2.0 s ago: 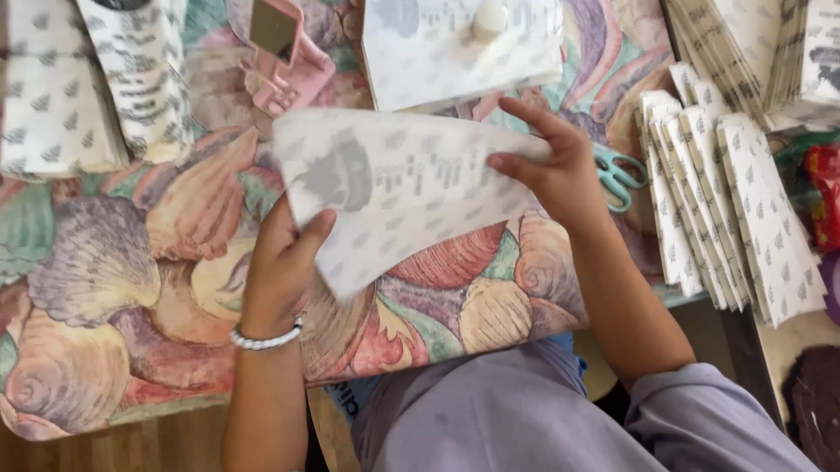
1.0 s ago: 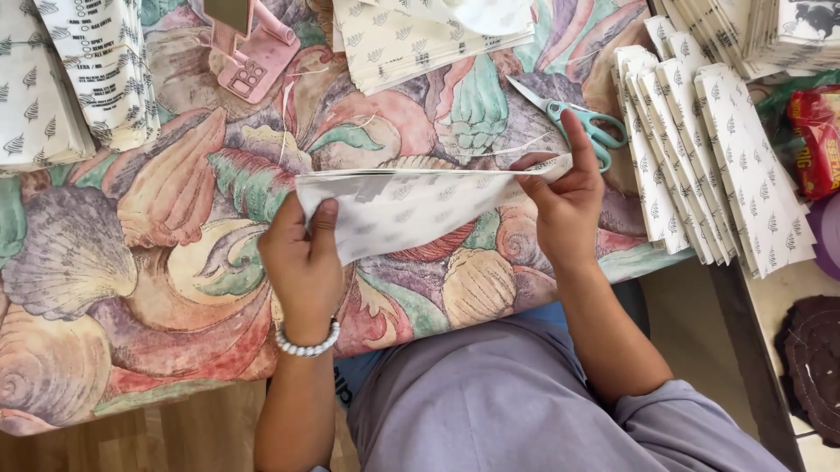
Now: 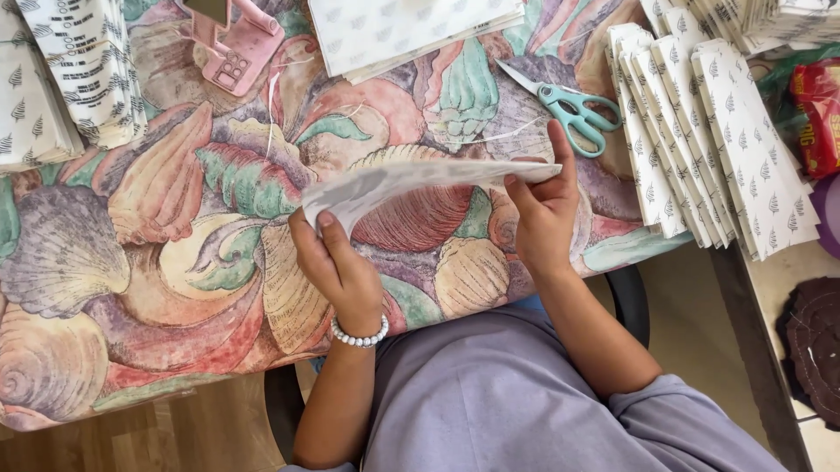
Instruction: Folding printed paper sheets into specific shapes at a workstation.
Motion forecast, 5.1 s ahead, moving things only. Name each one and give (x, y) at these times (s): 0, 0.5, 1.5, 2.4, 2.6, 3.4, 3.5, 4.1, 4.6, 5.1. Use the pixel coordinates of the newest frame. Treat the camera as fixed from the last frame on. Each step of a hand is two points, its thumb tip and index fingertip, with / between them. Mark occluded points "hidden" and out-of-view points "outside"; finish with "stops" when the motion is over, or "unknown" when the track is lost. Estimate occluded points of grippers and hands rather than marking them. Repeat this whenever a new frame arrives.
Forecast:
white fern-printed paper sheets: (427, 177) (419, 170) (427, 235) (427, 236) (427, 236) (434, 237) (437, 233) (436, 226) stops
left hand: (318, 224)/(329, 206) (327, 216)/(342, 209) (355, 183)/(351, 175) (341, 195)/(349, 190) (340, 199)/(347, 193) (359, 202)/(369, 180) (360, 207)/(366, 182) (355, 219)/(365, 179) (360, 218)/(381, 181) (374, 216)/(390, 175)
right hand: (509, 177)/(559, 127) (507, 155)/(552, 94) (400, 170)/(394, 165) (403, 174)/(391, 173) (405, 181)/(395, 180) (403, 184)/(400, 181) (417, 172)/(421, 176) (496, 142)/(447, 142) (483, 155)/(431, 159) (485, 158)/(444, 152)

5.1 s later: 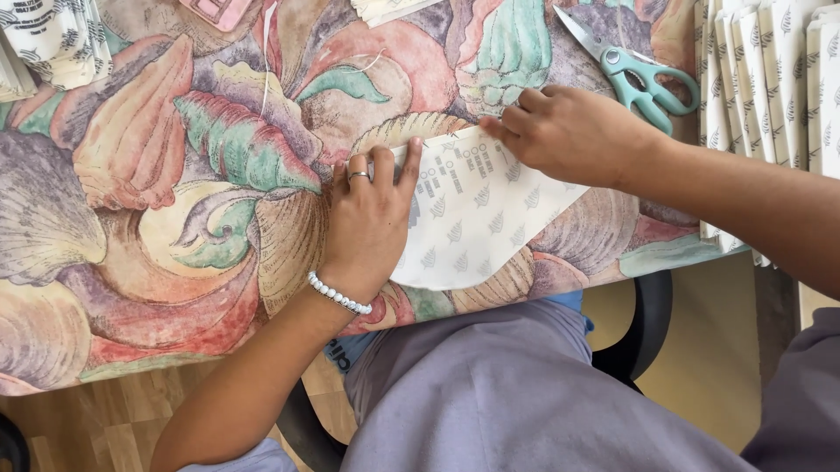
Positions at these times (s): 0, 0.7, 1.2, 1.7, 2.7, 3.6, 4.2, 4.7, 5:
white fern-printed paper sheets: (470, 206) (459, 222) (454, 224) (479, 202) (458, 34) (485, 171) (461, 146) (479, 157) (480, 153)
left hand: (391, 190)/(414, 143) (391, 187)/(406, 143) (387, 188)/(401, 145) (423, 149)/(426, 131) (385, 111)/(385, 87) (342, 151)/(341, 69) (344, 152)/(350, 144) (387, 231)/(391, 220) (383, 232)/(383, 212)
right hand: (530, 130)/(482, 117) (445, 148)/(448, 148) (456, 142)/(456, 145) (542, 117)/(539, 115) (502, 103)/(508, 40) (513, 115)/(526, 114) (419, 261)/(419, 257) (433, 259)/(412, 242) (431, 252)/(413, 241)

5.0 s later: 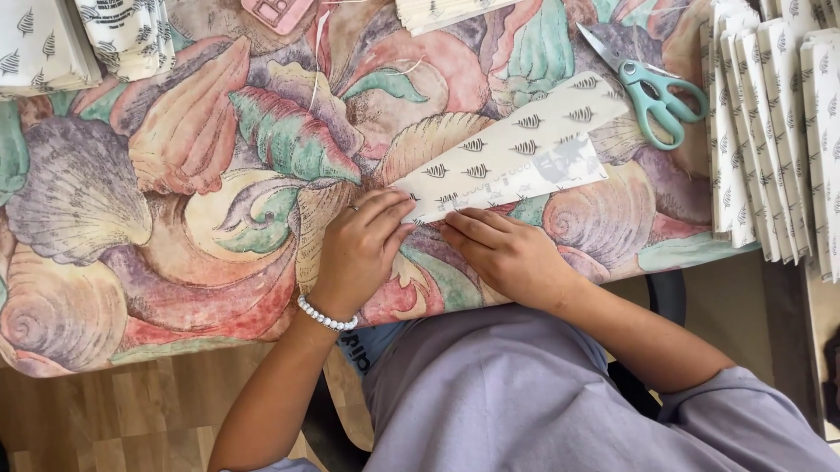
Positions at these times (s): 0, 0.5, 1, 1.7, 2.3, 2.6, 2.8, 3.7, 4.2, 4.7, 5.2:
white fern-printed paper sheets: (509, 151) (521, 170) (514, 163) (510, 166) (506, 163) (500, 166) stops
left hand: (415, 224)/(414, 205) (398, 220)/(408, 215) (409, 225)/(409, 213) (396, 224)/(406, 220) (407, 228)/(406, 221) (409, 234)/(419, 221) (406, 235)/(422, 221) (413, 239)/(433, 219) (417, 238)/(435, 221) (409, 219)/(426, 204) (404, 229)/(425, 203)
right hand: (462, 241)/(445, 231) (462, 245)/(445, 231) (463, 244)/(447, 232) (434, 251)/(425, 223) (448, 216)/(443, 214) (451, 214)/(447, 216) (498, 203)/(490, 206) (509, 200)/(512, 202) (550, 191)/(544, 197) (533, 199)/(541, 195) (502, 202)/(503, 204)

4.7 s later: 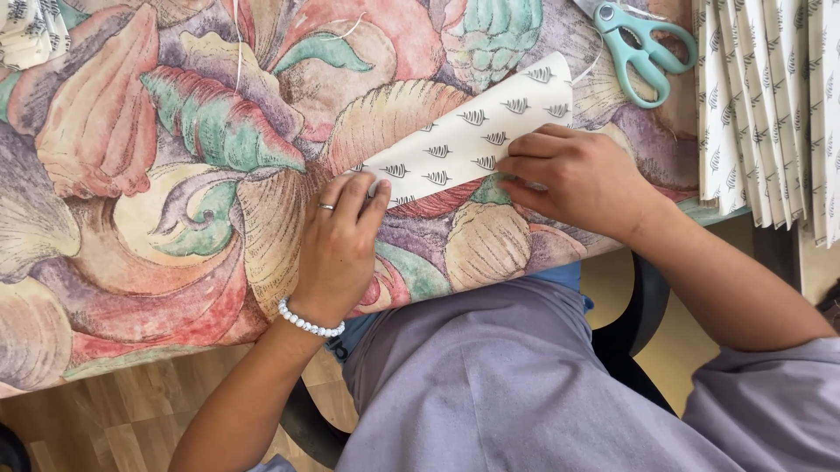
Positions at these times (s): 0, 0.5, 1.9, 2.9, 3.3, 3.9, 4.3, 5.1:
white fern-printed paper sheets: (462, 142) (460, 139) (474, 132) (476, 122) (477, 131) (467, 138) stops
left hand: (366, 206)/(386, 188) (365, 216)/(385, 186) (366, 217)/(384, 188) (369, 213)/(389, 192) (363, 219)/(418, 178) (350, 230)/(404, 184) (374, 219)/(397, 198) (406, 194)/(412, 185)
right hand: (502, 177)/(510, 172) (467, 182)/(469, 184) (434, 189)/(430, 191) (393, 182)/(392, 148) (533, 77)/(543, 59) (523, 176)/(504, 176) (524, 164)/(508, 159) (499, 167)/(501, 161)

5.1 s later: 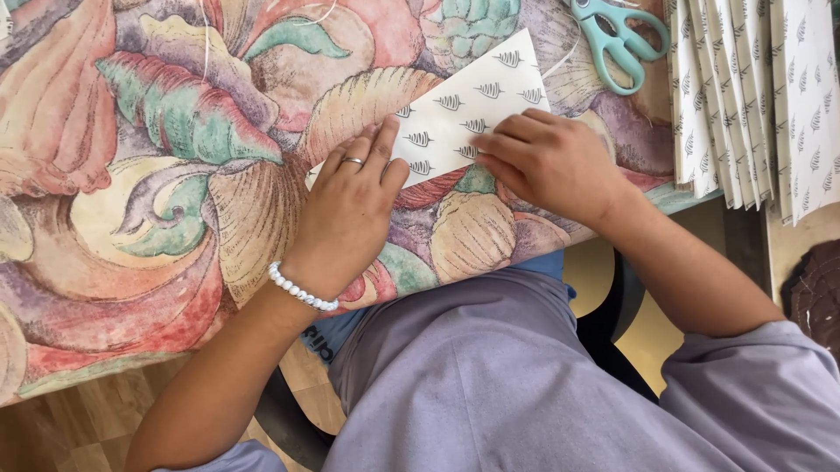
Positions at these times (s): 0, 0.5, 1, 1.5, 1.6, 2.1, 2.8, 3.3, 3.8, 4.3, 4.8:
white fern-printed paper sheets: (449, 125) (447, 127) (432, 131) (441, 160) (561, 117) (481, 204) (672, 150) (800, 113) stops
left hand: (387, 184)/(393, 175) (372, 186)/(388, 180) (358, 184)/(348, 163) (399, 154)/(378, 166) (402, 171)/(389, 170) (449, 232)/(397, 239) outside outside outside outside outside
right hand: (481, 154)/(482, 147) (484, 74)/(489, 64) (491, 63)/(504, 52) (440, 132)/(443, 50) (411, 174)/(421, 133) (514, 239)/(556, 128) outside outside outside outside outside

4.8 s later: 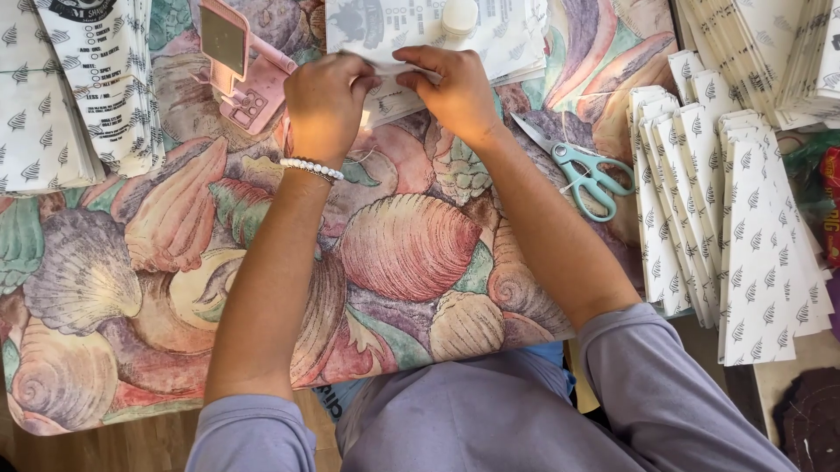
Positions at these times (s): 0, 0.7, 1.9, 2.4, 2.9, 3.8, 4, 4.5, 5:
white fern-printed paper sheets: (430, 33) (394, 65) (387, 315) (460, 309) (436, 279) (400, 249) (400, 240) (421, 271) (407, 248)
left hand: (379, 72)/(374, 77) (334, 93)/(334, 82) (308, 332)/(309, 300) (302, 296)/(305, 298) (277, 300)/(214, 212) (340, 253)/(337, 230) (325, 250)/(336, 242) (343, 263)/(346, 263) (335, 253)/(328, 228)
right hand: (403, 75)/(397, 53) (423, 50)/(419, 35) (474, 266)/(480, 263) (518, 273)/(519, 263) (472, 238)/(476, 236) (503, 223)/(528, 166) (504, 232)/(544, 157) (543, 209)/(579, 162) (497, 225)/(551, 171)

